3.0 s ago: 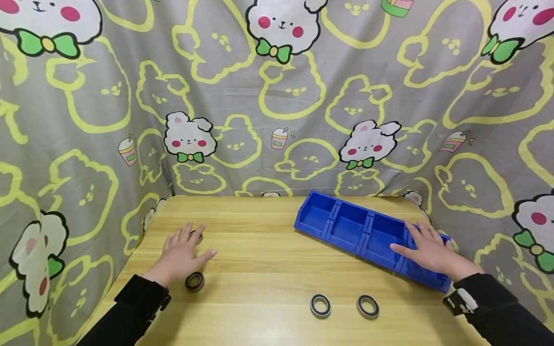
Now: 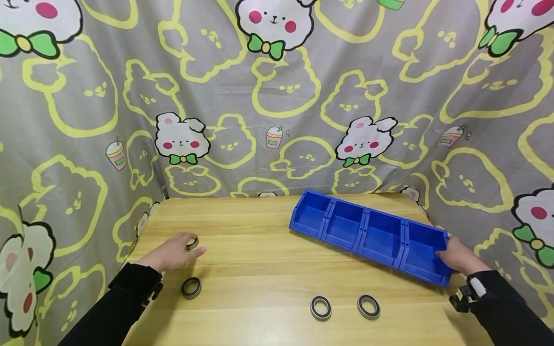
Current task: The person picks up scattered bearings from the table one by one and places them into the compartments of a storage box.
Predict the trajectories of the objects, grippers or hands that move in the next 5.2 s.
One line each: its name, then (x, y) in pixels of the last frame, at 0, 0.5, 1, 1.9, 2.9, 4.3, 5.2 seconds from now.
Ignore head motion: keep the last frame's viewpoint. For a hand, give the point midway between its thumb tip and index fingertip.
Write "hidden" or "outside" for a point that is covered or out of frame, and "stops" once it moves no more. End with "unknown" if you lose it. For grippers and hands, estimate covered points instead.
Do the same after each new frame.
blue four-compartment storage box: hidden (348, 238) (319, 239) (296, 246) stops
black and silver ring bearing: (191, 242) (191, 242) (191, 242) (191, 242) (191, 242) (197, 237) (198, 232)

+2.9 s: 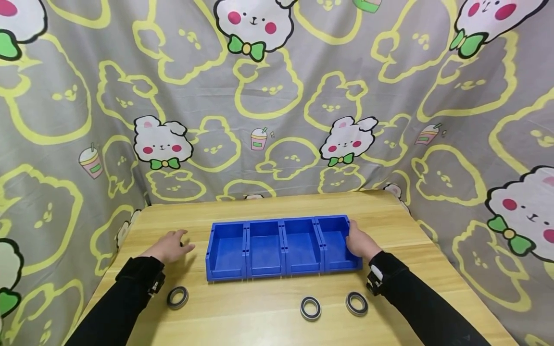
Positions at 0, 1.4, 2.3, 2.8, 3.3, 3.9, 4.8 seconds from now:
black and silver ring bearing: (179, 243) (181, 244) (182, 239) (208, 233) (227, 237) hidden hidden
left hand: (194, 239) (186, 248) (191, 244) (218, 236) (237, 242) (243, 246) (244, 244)

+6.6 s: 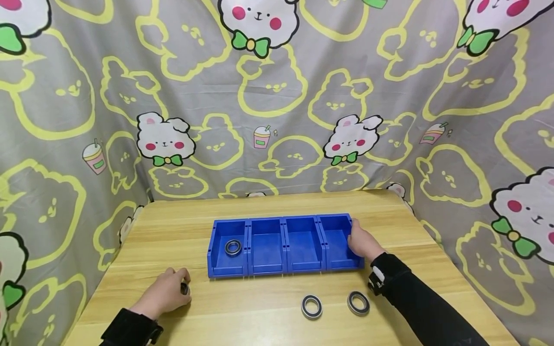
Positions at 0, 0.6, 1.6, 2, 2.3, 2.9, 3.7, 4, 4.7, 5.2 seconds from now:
black and silver ring bearing: (184, 288) (189, 286) (263, 230) (275, 236) hidden hidden hidden (268, 245) stops
left hand: (195, 292) (195, 291) (270, 236) (280, 242) (281, 242) (281, 246) (281, 239) (263, 223) (218, 229) (220, 234)

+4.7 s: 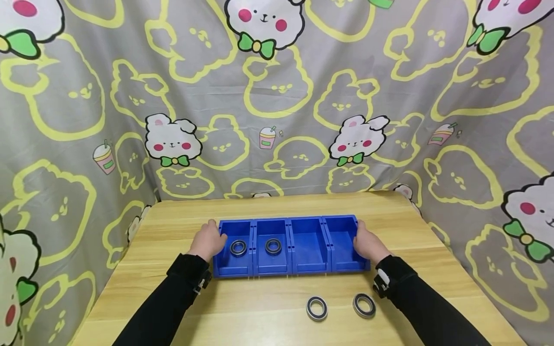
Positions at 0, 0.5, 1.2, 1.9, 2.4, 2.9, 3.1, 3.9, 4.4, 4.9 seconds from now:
black and silver ring bearing: (317, 309) (317, 309) (317, 309) (317, 309) (317, 309) (315, 310) (315, 309) (316, 274) (306, 238) (302, 243)
right hand: (364, 229) (365, 229) (363, 229) (339, 242) (321, 315) (316, 318) (315, 319) (314, 281) (307, 243) (306, 247)

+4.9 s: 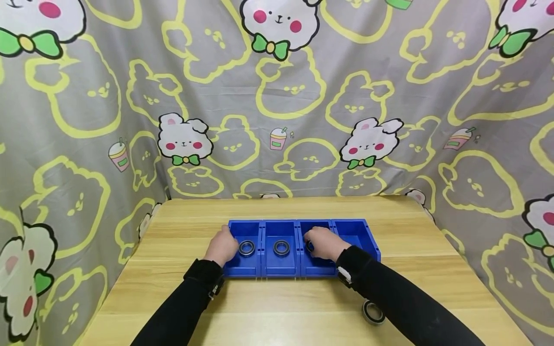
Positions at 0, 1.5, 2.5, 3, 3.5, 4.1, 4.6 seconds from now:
black and silver ring bearing: (374, 311) (374, 311) (374, 311) (368, 307) (369, 312) (369, 312) (367, 283)
right hand: (315, 249) (318, 244) (363, 305) (366, 314) (368, 320) (368, 318) (365, 289)

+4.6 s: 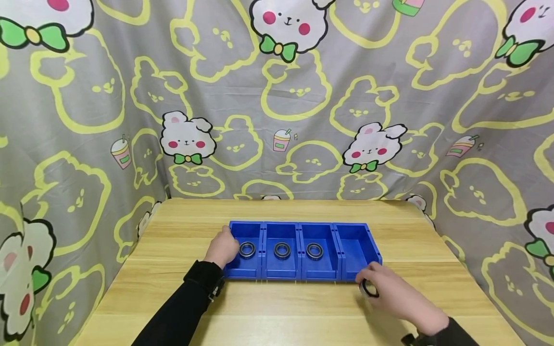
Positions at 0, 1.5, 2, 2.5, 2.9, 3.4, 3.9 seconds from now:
black and silver ring bearing: (370, 287) hidden hidden hidden (352, 253) stops
right hand: (367, 293) (350, 253) (349, 253) (349, 252) (352, 251) (360, 247) (372, 241)

